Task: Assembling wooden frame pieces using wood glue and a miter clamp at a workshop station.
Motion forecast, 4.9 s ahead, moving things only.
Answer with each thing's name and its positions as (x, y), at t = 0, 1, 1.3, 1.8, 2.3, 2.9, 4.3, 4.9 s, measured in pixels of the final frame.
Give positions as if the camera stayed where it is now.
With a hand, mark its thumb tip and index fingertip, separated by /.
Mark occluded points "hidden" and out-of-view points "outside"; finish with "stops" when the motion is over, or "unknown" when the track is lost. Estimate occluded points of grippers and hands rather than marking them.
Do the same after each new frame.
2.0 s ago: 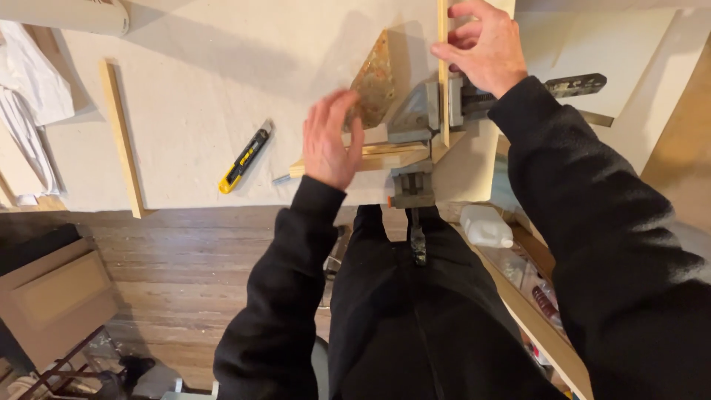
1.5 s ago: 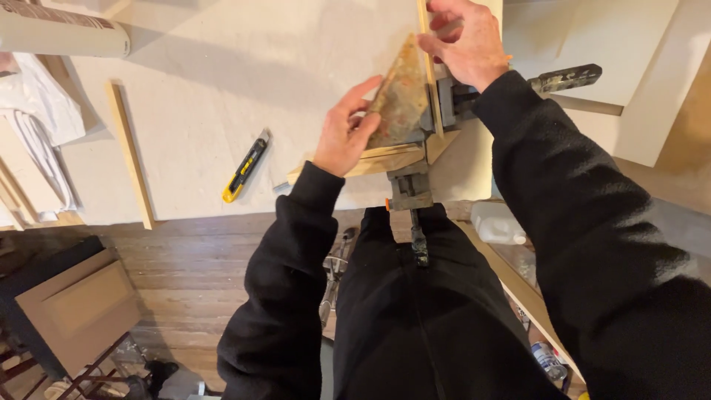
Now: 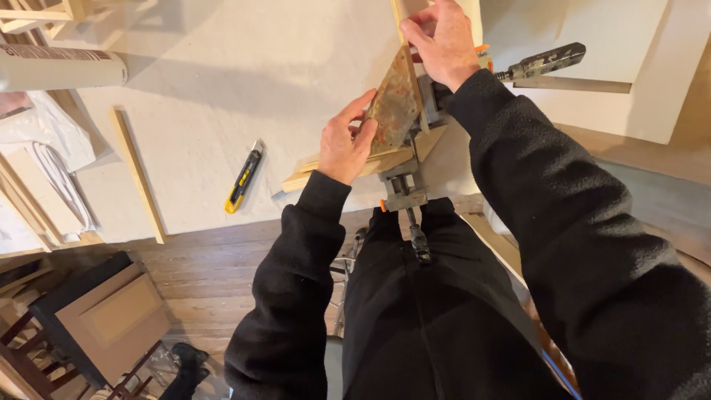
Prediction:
paint-stained triangular plate: (397, 106) (376, 127) (373, 130) (373, 135) (369, 139) (379, 123) (386, 103) (383, 100)
short thin wooden strip: (375, 157) (351, 152) (350, 154) (350, 156) (347, 157) (345, 155) (314, 149) (310, 149)
mitered wooden molding piece: (372, 166) (362, 160) (361, 162) (359, 164) (357, 166) (359, 163) (380, 148) (374, 146)
left hand: (371, 121)/(372, 90) (324, 177)/(332, 152) (324, 181)/(330, 158) (323, 184)/(328, 162) (323, 186)/(329, 162) (330, 183)/(335, 168) (365, 169)/(379, 154) (364, 169)/(376, 153)
right hand: (406, 22)/(415, 21) (378, 142)/(358, 104) (378, 146)/(353, 107) (383, 144)/(363, 126) (381, 141)/(362, 124) (387, 130)/(377, 103) (412, 240)/(396, 230) (411, 242)/(394, 235)

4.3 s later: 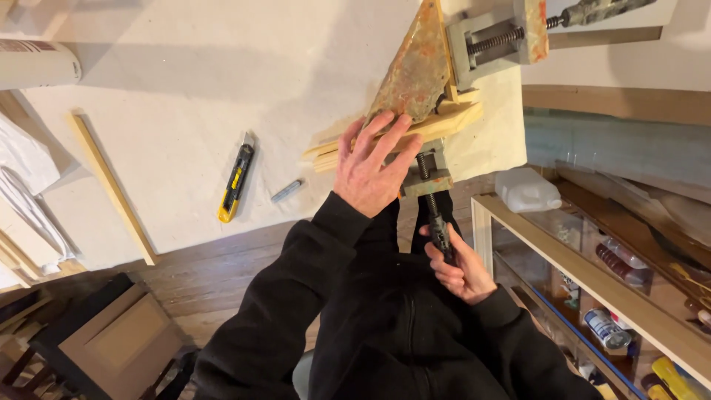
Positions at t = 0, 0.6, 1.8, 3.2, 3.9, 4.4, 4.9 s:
paint-stained triangular plate: (417, 76) (413, 72) (431, 68) (436, 59) stops
short thin wooden strip: (333, 144) (329, 146) (363, 157) (375, 134) stops
mitered wooden molding piece: (409, 132) (403, 131) (377, 168) (389, 147) stops
gray metal miter clamp: (453, 98) (450, 95) (473, 98) (472, 86) stops
left hand: (399, 160)/(415, 140) (397, 161)/(413, 139) (457, 162)/(464, 118) (466, 140)/(473, 95) (467, 140)/(477, 93) (466, 145)/(476, 99) (463, 145)/(475, 100)
right hand: (457, 234)/(435, 225) (456, 236)/(432, 230) outside (624, 9)/(606, 17) outside/(617, 26) (623, 36)/(619, 4) (618, 6)/(617, 16)

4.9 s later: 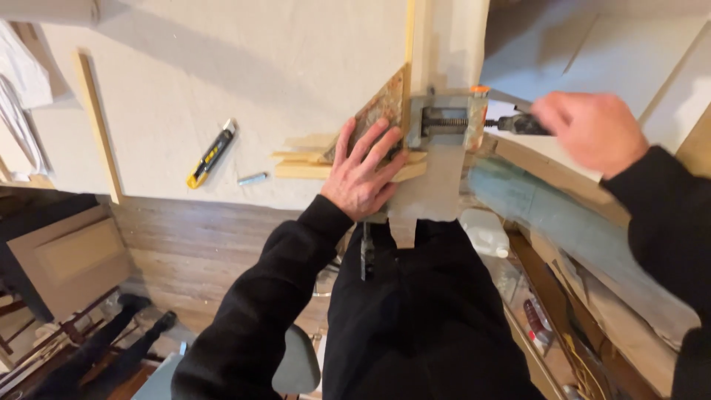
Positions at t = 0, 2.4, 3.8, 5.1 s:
paint-stained triangular plate: (384, 109) (394, 93) (341, 154) (341, 154)
short thin wooden strip: (317, 158) hidden (316, 182) (317, 182)
mitered wooden molding piece: (328, 170) (328, 170) (321, 190) (319, 197)
gray metal miter clamp: (420, 136) hidden (373, 174) (373, 174)
left hand: (391, 185)/(405, 154) (385, 170)/(402, 141) (279, 177)/(295, 160) (278, 183)/(298, 169)

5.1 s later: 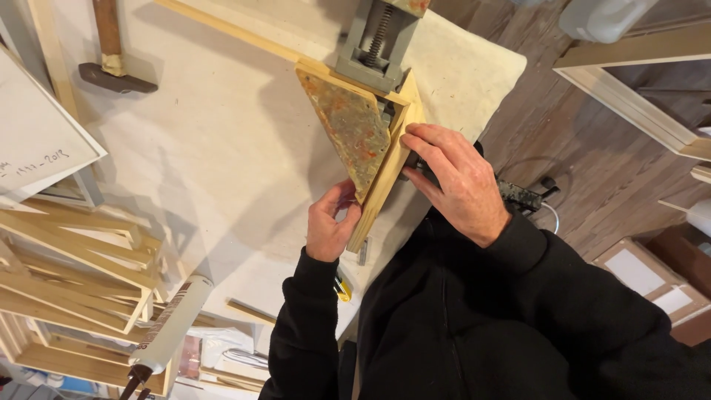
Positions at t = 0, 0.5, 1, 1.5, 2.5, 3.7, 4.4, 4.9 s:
paint-stained triangular plate: (350, 124) (350, 124) (350, 124) (350, 124) (331, 124) stops
short thin wooden strip: (378, 167) (377, 168) (376, 171) (376, 173) (376, 197) stops
left hand: (357, 204)/(357, 178) (358, 207)/(355, 179) (356, 211)/(352, 182) (359, 212)/(355, 183) (380, 181)/(391, 127) (384, 177)/(384, 123) (381, 180)/(378, 130) (380, 177)/(376, 125)
right hand: (407, 173)/(408, 136) (409, 177)/(410, 138) (397, 173)/(421, 113) (395, 155)/(416, 109) (389, 159)/(406, 109) (416, 87)/(420, 76) (384, 118)/(395, 92) (402, 108)/(414, 83)

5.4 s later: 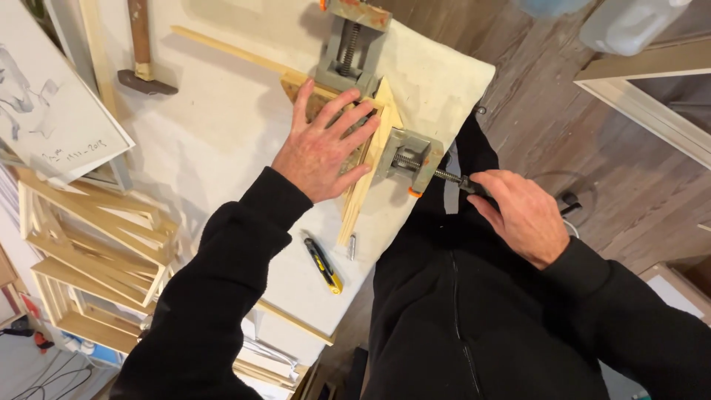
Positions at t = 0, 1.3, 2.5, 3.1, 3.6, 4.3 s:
paint-stained triangular plate: (323, 109) (337, 112) (393, 53) stops
gray metal miter clamp: (367, 100) (380, 103) (428, 20) stops
small silver strip of nails: (352, 247) (352, 247) (354, 230) (412, 298) (419, 322) (464, 313)
left hand: (371, 169)/(376, 118) (377, 172)/(386, 122) (368, 226)/(356, 221) (428, 277)/(429, 260) (436, 305)/(440, 294) (464, 303)/(472, 291)
right hand: (472, 203)/(479, 177) (460, 200)/(482, 199) (422, 237)/(411, 226) (428, 294)/(409, 290) (444, 310)/(426, 307) (479, 310)/(467, 304)

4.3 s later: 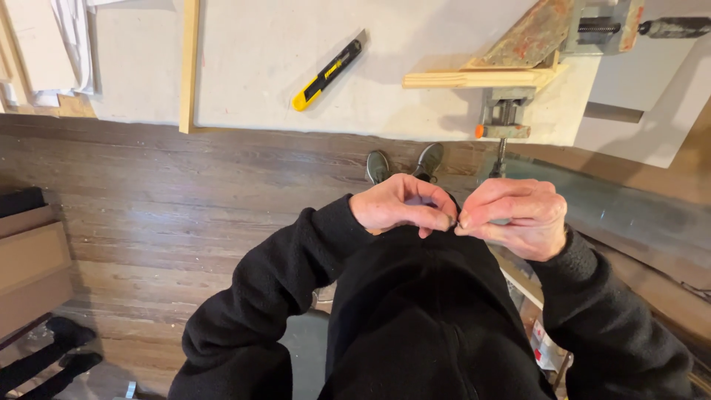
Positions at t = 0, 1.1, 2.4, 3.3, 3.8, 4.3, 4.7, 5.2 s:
small silver strip of nails: (453, 223) (383, 114) stops
wooden-handled hammer: hidden hidden hidden hidden hidden hidden outside (679, 120)
tiny single nail: (460, 227) (652, 124) (621, 170) (585, 75) hidden hidden hidden hidden
left hand: (438, 221)/(449, 219) (661, 132)/(695, 109) (490, 202)/(492, 202) (579, 89)/(580, 79) (581, 85)/(580, 76) (580, 83)/(579, 74) (576, 91)/(577, 87) (572, 95)/(573, 89)
right hand: (463, 230)/(470, 219) (649, 124)/(645, 136) (636, 172)/(652, 181) (600, 73)/(594, 68) outside unknown

